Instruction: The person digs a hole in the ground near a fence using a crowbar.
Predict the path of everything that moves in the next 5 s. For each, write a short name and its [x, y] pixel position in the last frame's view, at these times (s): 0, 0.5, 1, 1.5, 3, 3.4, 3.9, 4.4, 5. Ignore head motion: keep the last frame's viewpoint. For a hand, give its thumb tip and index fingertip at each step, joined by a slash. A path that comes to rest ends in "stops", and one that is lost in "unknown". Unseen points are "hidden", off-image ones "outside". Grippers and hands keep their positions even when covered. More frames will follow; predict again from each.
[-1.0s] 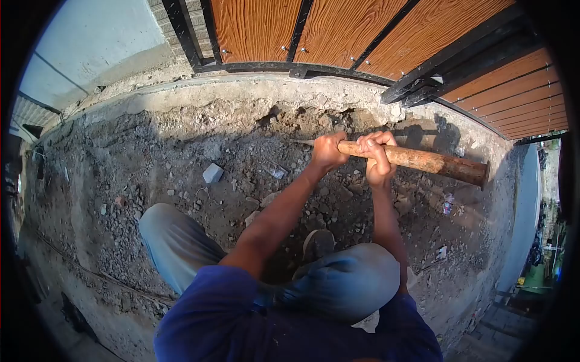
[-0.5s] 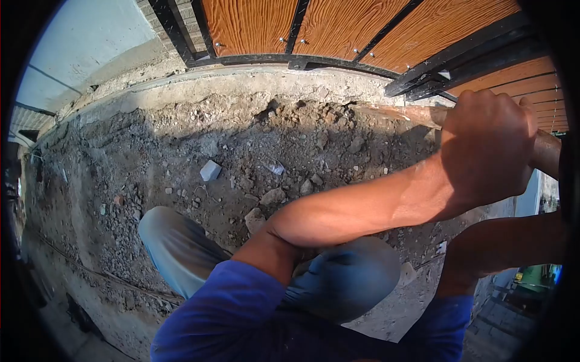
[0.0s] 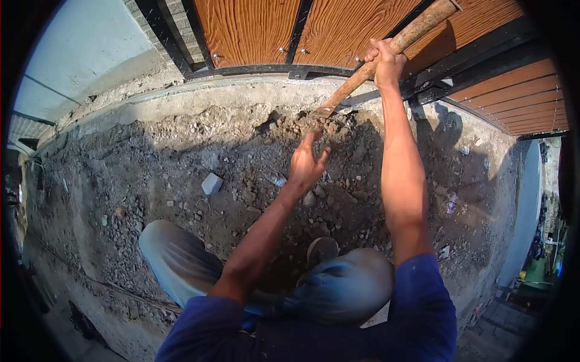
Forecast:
rusty metal crowbar: [385, 56] [406, 153] [451, 162] [383, 189] [444, 126] [379, 147] [429, 199] [370, 81] [383, 157]
left hand: [329, 147]/[316, 127] [355, 148]/[347, 145] [429, 154]/[422, 148] [337, 178]/[331, 177] [440, 131]/[435, 123] [333, 130]/[327, 128] [392, 187]/[386, 180] [306, 160]/[289, 135] [351, 143]/[339, 141]
right hand: [373, 41]/[377, 49] [387, 141]/[391, 148] unknown

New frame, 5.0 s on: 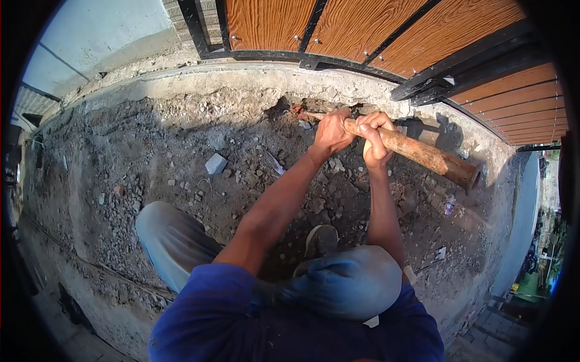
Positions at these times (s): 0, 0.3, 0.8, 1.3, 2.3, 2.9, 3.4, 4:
rusty metal crowbar: [388, 139] [409, 187] [413, 109] [397, 60] [473, 124] [380, 182] [493, 154] [387, 189]
left hand: [358, 127]/[346, 125] [373, 182]/[365, 178] [399, 109]/[386, 109] [332, 113]/[318, 97] [444, 119]/[440, 87] [342, 171]/[342, 143] [502, 162]/[498, 150] [372, 176]/[373, 169]
right hand: [365, 126]/[371, 130] [412, 172]/[411, 182] [415, 100]/[416, 110] [387, 51]/[384, 56] [523, 108]/[515, 115] [377, 177]/[380, 175] unknown

